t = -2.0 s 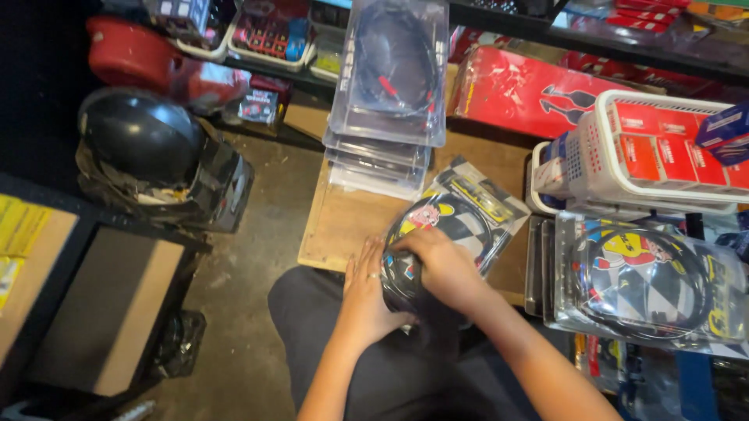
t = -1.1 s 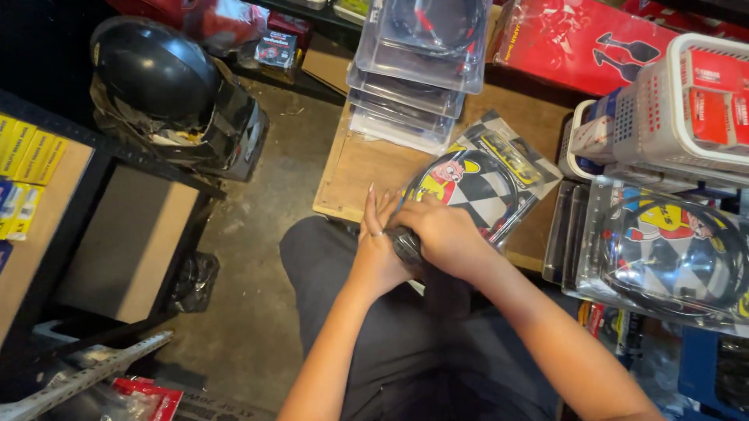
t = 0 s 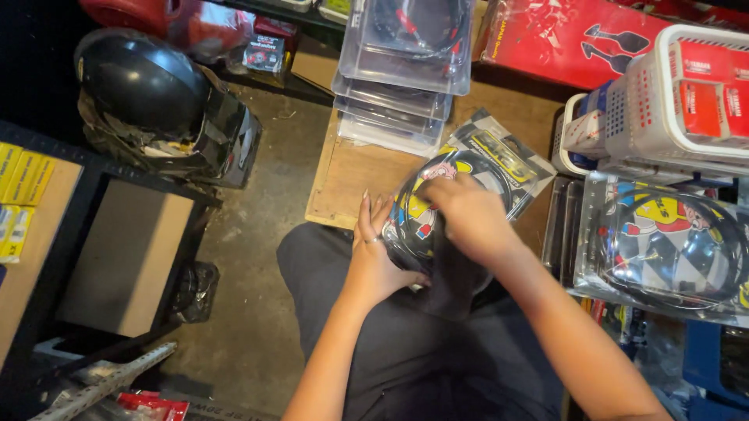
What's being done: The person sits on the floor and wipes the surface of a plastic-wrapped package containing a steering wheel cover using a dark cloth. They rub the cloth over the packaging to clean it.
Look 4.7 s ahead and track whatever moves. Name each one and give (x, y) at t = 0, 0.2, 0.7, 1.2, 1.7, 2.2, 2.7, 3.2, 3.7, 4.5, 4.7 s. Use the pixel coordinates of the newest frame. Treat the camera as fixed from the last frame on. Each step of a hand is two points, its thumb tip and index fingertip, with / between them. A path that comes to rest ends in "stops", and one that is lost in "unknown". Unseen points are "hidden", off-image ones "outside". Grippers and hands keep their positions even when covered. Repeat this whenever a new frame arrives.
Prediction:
dark cloth: (452, 271) (444, 279) (451, 274) (453, 273) (459, 271) (453, 280) (469, 263) (458, 277) (472, 266) (473, 262) (452, 281)
left hand: (426, 281)/(365, 195) (425, 280)/(368, 195) (427, 284)/(376, 194) (433, 288)/(374, 195) (434, 288)/(381, 196) (432, 286)/(386, 197) (434, 287)/(386, 196) (431, 286)/(385, 195) stops
right hand: (451, 201)/(424, 203) (433, 211)/(408, 214) (447, 201)/(417, 203) (462, 201)/(433, 186) (463, 200)/(441, 180) (452, 205)/(430, 187) (476, 190)/(458, 171) (459, 207)/(440, 194) (471, 196)/(455, 164) (460, 192)/(431, 174) (442, 231)/(407, 204)

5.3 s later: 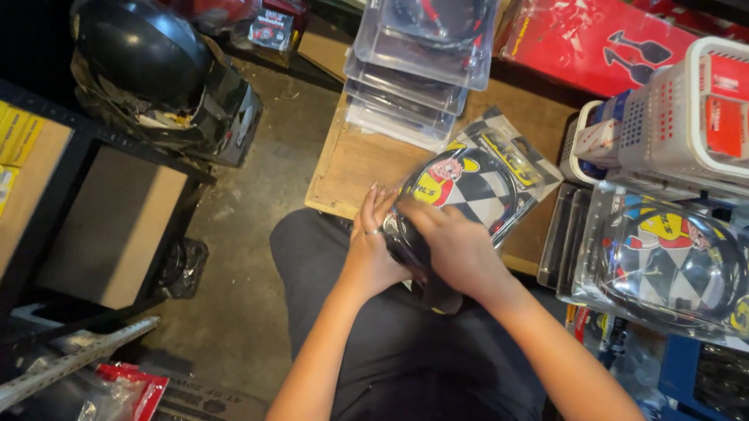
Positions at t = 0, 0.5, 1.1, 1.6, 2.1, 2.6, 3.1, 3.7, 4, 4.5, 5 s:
dark cloth: (435, 288) (438, 250) (456, 254) (449, 271) (419, 298) (439, 283) (471, 281) (414, 294) (431, 307) (440, 307) (456, 295)
left hand: (422, 274)/(383, 192) (415, 257)/(368, 189) (426, 272)/(373, 191) (423, 266)/(385, 193) (421, 267)/(385, 193) (428, 284)/(390, 193) (428, 268)/(389, 190) (422, 261)/(380, 189) (427, 274)/(388, 193) (436, 282)/(392, 192) (432, 287)/(395, 194)
right hand: (427, 243)/(399, 214) (417, 265)/(390, 239) (432, 271)/(409, 241) (426, 277)/(406, 242) (428, 265)/(410, 226) (445, 263)/(437, 228) (432, 281)/(414, 249) (417, 281)/(404, 235) (441, 295)/(431, 253) (457, 287)/(435, 253) (465, 243)/(449, 205)

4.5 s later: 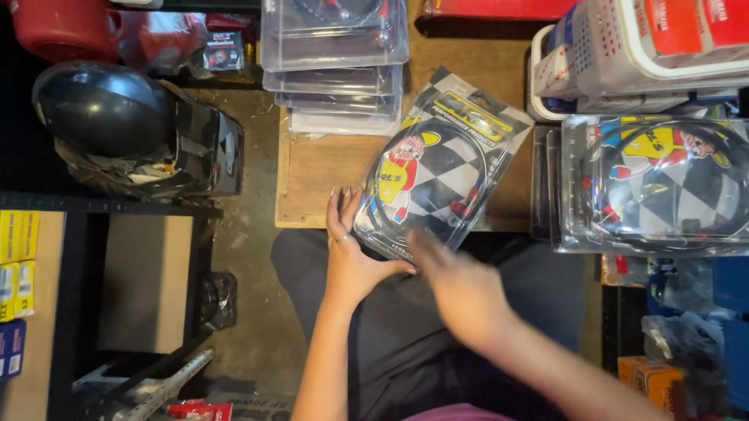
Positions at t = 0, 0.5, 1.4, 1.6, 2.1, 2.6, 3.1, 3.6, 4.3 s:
dark cloth: (428, 292) (444, 274) (475, 240) (474, 241) (452, 273) (477, 255) (460, 267) (454, 262) (461, 252)
checkered plastic package with coiled cable: (438, 171) (438, 177) (450, 184) (439, 185) (439, 181) (441, 175) (451, 175) (448, 176) (442, 173)
left hand: (418, 268)/(347, 190) (416, 274)/(353, 191) (417, 218)/(381, 161) (403, 172)/(407, 147) (386, 168)/(394, 138) (331, 167)/(357, 130) (304, 180)/(347, 131) (302, 174)/(341, 131) (311, 166)/(344, 128)
right hand: (442, 267)/(411, 238) (442, 219)/(414, 184) (434, 218)/(434, 172) (431, 219)/(432, 191) (448, 210)/(435, 167) (430, 243)/(413, 198) (453, 187)/(435, 146) (449, 185)/(425, 148) (469, 166)/(451, 123)

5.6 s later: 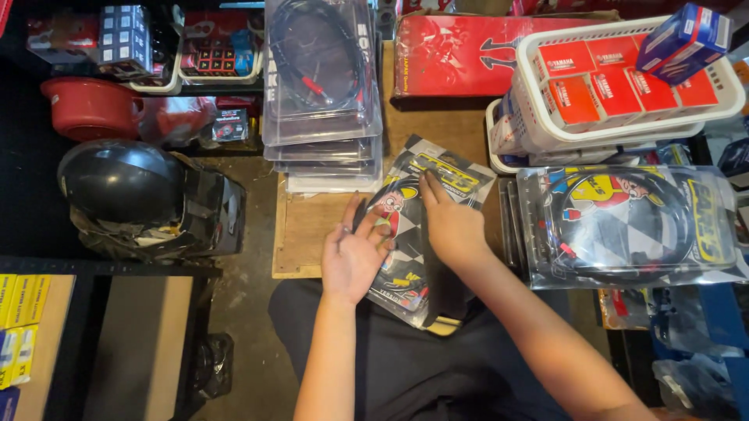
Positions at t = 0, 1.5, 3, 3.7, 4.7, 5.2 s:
dark cloth: (447, 290) (448, 302) (434, 286) (431, 309) (420, 271) (417, 278)
left hand: (334, 225)/(354, 195) (338, 226)/(357, 197) (337, 219)/(354, 191) (365, 219)/(357, 190) stops
right hand: (442, 216)/(423, 182) (438, 225)/(420, 187) (451, 303)/(427, 260) (454, 306)/(419, 268) (432, 287)/(406, 250) (420, 294)/(399, 255)

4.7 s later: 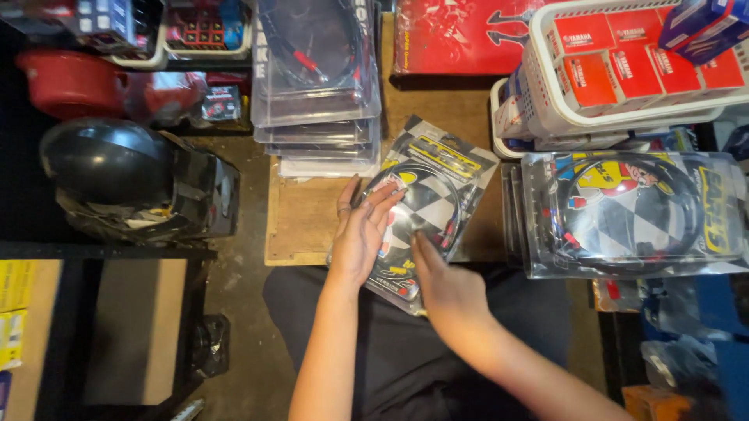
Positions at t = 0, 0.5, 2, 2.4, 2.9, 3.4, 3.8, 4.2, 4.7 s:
dark cloth: (426, 260) (422, 267) (425, 261) (431, 248) (429, 241) (429, 216) (434, 241) (429, 241) (416, 275)
right hand: (437, 276)/(412, 237) (425, 284)/(404, 242) (412, 255)/(431, 209) (421, 254)/(412, 238) (402, 288)/(405, 243) (409, 252)/(423, 201) (416, 271)/(418, 230) (395, 299)/(410, 234) (409, 314)/(401, 273)

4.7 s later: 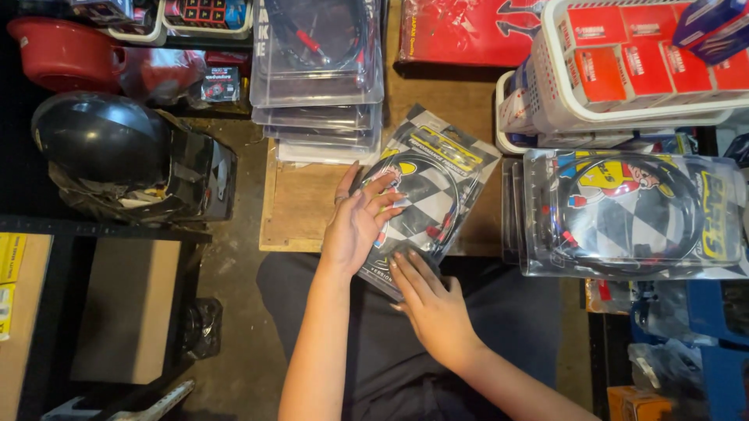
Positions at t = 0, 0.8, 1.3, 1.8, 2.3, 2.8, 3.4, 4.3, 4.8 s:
dark cloth: (407, 264) (437, 241) (440, 229) (440, 240) (446, 230) stops
right hand: (398, 303)/(392, 261) (410, 273)/(426, 219) (403, 273)/(428, 218) (395, 292)/(426, 231) (401, 290)/(432, 226) stops

